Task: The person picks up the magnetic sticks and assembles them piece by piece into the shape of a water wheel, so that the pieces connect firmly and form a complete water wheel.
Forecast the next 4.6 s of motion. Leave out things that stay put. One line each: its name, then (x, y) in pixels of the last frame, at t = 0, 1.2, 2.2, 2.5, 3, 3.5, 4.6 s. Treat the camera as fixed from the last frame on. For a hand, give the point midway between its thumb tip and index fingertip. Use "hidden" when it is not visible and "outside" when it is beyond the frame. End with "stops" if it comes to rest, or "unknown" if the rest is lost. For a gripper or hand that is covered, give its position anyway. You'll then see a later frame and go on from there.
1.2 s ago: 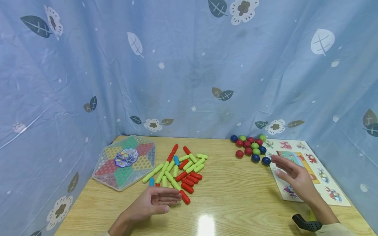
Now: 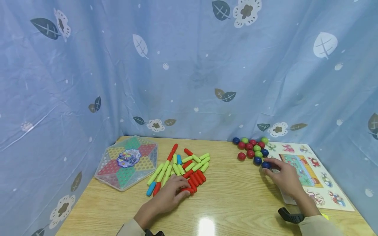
dark blue magnetic ball: (266, 166) (220, 191) (228, 196) (227, 198) stops
red magnetic stick: (188, 191) (209, 194) (225, 209) (226, 212) stops
red magnetic stick: (192, 186) (192, 186) (192, 186) (192, 177) (210, 192) (216, 197) (220, 201)
left hand: (192, 193) (215, 198) (193, 178) (193, 181) (210, 196) (219, 203) (198, 177)
right hand: (265, 166) (222, 191) (230, 197) (228, 199) stops

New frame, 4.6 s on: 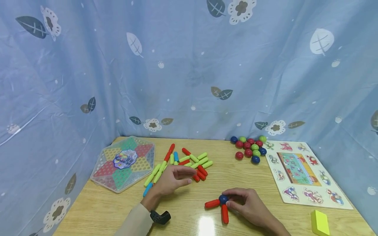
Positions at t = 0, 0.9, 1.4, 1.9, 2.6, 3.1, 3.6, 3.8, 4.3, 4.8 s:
red magnetic stick: (225, 214) (225, 214) (228, 213) (228, 212) hidden hidden hidden hidden (237, 200) (234, 189)
red magnetic stick: (212, 204) (212, 204) (213, 206) (213, 205) (219, 210) (226, 215) (228, 216) (228, 216) (228, 214) (231, 206)
red magnetic stick: (196, 178) (204, 187) (213, 195) (210, 195) (210, 198) (214, 207) (216, 209) (215, 209) (215, 208) (219, 207)
red magnetic stick: (201, 175) (201, 175) (201, 175) (201, 175) (201, 175) (201, 175) (201, 175) (199, 177) (210, 191) (210, 195)
left hand: (195, 178) (209, 189) (220, 195) (219, 195) (219, 198) (205, 184) (202, 178) (203, 178) (215, 193) (218, 197)
right hand: (225, 201) (225, 200) (226, 199) (223, 198) (224, 197) (225, 200) (226, 199) (226, 199) (225, 198) (228, 186)

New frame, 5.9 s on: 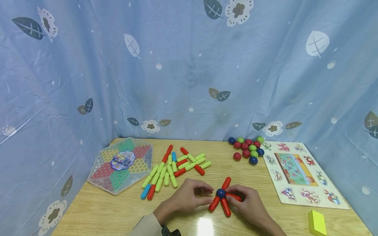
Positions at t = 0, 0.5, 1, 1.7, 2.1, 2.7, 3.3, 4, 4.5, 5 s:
red magnetic stick: (200, 170) (200, 170) (199, 174) (201, 181) (209, 194) (211, 196) (209, 196) (208, 197) (208, 198) (208, 194)
yellow-green magnetic stick: (206, 165) (206, 165) (206, 165) (206, 165) (206, 165) (206, 165) (206, 165) (210, 185) stops
left hand: (214, 197) (201, 175) (204, 176) (208, 184) (217, 196) (210, 193) (207, 169) (214, 186) (214, 189) (214, 185)

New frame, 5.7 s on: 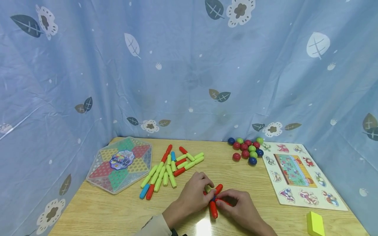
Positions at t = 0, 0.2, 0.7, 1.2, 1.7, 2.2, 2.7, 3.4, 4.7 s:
red magnetic stick: (218, 189) (216, 191) (214, 188) (217, 192) (217, 190) (218, 192) (217, 193) (217, 194) (205, 195)
red magnetic stick: (224, 203) (220, 205) (219, 204) (215, 208) (214, 206) (211, 207) (210, 207) (208, 208) hidden
red magnetic stick: (213, 209) (210, 210) (210, 213) (203, 214) hidden hidden hidden hidden hidden
red magnetic stick: hidden hidden hidden hidden (195, 180) (196, 180) (198, 179) (198, 179) (206, 176)
yellow-green magnetic stick: (209, 189) (207, 191) (207, 186) (206, 182) (208, 179) (209, 180) (211, 181) (211, 183) (211, 187)
dark blue magnetic ball: (252, 161) (252, 161) (252, 161) (240, 173) (227, 186) (226, 190) (227, 192) (226, 194) (211, 206)
dark red magnetic ball: (236, 157) (236, 157) (236, 157) (236, 157) (236, 157) (236, 157) (237, 157) (216, 177) (221, 189)
left hand: (215, 191) (215, 194) (216, 196) (216, 201) (215, 200) (214, 198) (212, 199) (211, 200) (204, 189)
right hand: (218, 200) (230, 189) (255, 159) (240, 173) (228, 187) (230, 182) (239, 157) (218, 178) (223, 190)

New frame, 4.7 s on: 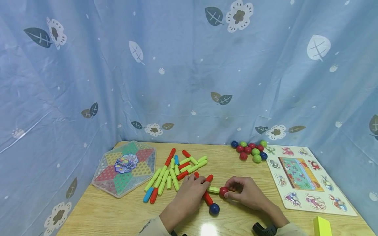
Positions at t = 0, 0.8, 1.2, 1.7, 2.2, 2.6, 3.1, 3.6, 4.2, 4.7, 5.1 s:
red magnetic stick: (208, 199) (213, 202) (215, 206) (215, 209) (213, 210) (210, 210) (209, 211) (208, 207) hidden hidden hidden
red magnetic stick: (197, 175) (202, 178) (206, 180) (207, 181) (209, 182) (211, 182) (213, 184) (215, 180) (214, 181) (216, 184) (219, 185)
red magnetic stick: (209, 179) (213, 182) (217, 187) (218, 188) (219, 190) (222, 193) (221, 196) (221, 193) (220, 192) (221, 195) (224, 197)
yellow-green magnetic stick: (214, 190) (219, 193) (221, 198) (222, 201) (222, 204) (219, 207) (217, 208) (216, 204) (215, 202) (215, 205) (216, 207)
dark blue magnetic ball: (214, 209) (220, 213) (220, 219) (219, 222) (216, 224) (211, 226) (208, 226) (204, 219) (203, 217) (202, 218) (203, 221)
dark red magnetic ball: (224, 192) (229, 196) (232, 202) (232, 207) (232, 211) (229, 216) (227, 219) (224, 215) (222, 214) (221, 218) (222, 220)
green magnetic ball: (257, 159) (257, 159) (257, 159) (247, 167) (229, 187) (231, 191) (231, 194) (233, 194) (231, 192) (233, 197) (235, 200)
dark red magnetic ball: (243, 156) (243, 156) (243, 156) (243, 156) (243, 156) (243, 156) (243, 156) (243, 156) (243, 154) (229, 174) (225, 178)
left hand: (207, 192) (213, 195) (215, 200) (215, 203) (215, 204) (215, 203) (218, 205) (216, 195) (215, 194) (217, 196) (219, 198)
right hand: (226, 193) (253, 167) (260, 158) (248, 167) (231, 187) (231, 191) (240, 177) (249, 158) (244, 155) (231, 174) (226, 179)

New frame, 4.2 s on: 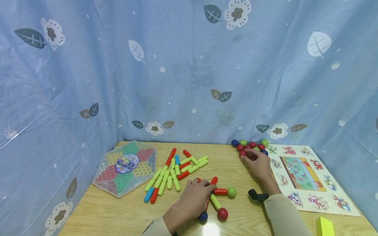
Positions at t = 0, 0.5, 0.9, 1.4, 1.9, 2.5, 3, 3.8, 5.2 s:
red magnetic stick: (199, 180) (201, 181) (203, 182) (208, 183) (216, 187) (218, 188) (219, 187) (221, 187) (220, 198)
red magnetic stick: (214, 181) (216, 183) (219, 184) (222, 191) (228, 198) (226, 201) (226, 201) (227, 202) (218, 210)
red magnetic stick: (220, 192) (222, 195) (224, 197) (223, 204) (224, 212) (221, 212) (222, 212) (221, 213) hidden
yellow-green magnetic stick: (215, 202) (215, 205) (217, 207) (213, 211) (212, 215) (209, 213) (210, 215) hidden hidden
dark blue magnetic ball: (203, 217) (202, 218) (203, 221) (196, 222) hidden hidden hidden hidden (189, 186)
dark red magnetic ball: (222, 214) (221, 218) (223, 220) (215, 227) (210, 230) (203, 226) (204, 227) (203, 227) hidden
green magnetic ball: (232, 192) (234, 197) (235, 200) (234, 211) (235, 223) (230, 225) (230, 225) (229, 226) (202, 227)
dark red magnetic ball: (242, 154) (229, 173) (224, 178) (229, 186) (236, 197) (237, 201) (238, 201) (238, 203) (226, 221)
dark blue magnetic ball: (265, 153) (265, 153) (265, 153) (265, 153) (265, 153) (264, 157) (250, 164) (224, 181) (232, 197)
left hand: (215, 194) (217, 196) (219, 198) (218, 201) (220, 207) (218, 203) (223, 202) (222, 205) (216, 201)
right hand: (245, 154) (232, 173) (226, 179) (231, 187) (253, 168) (266, 152) (251, 163) (226, 181) (240, 184)

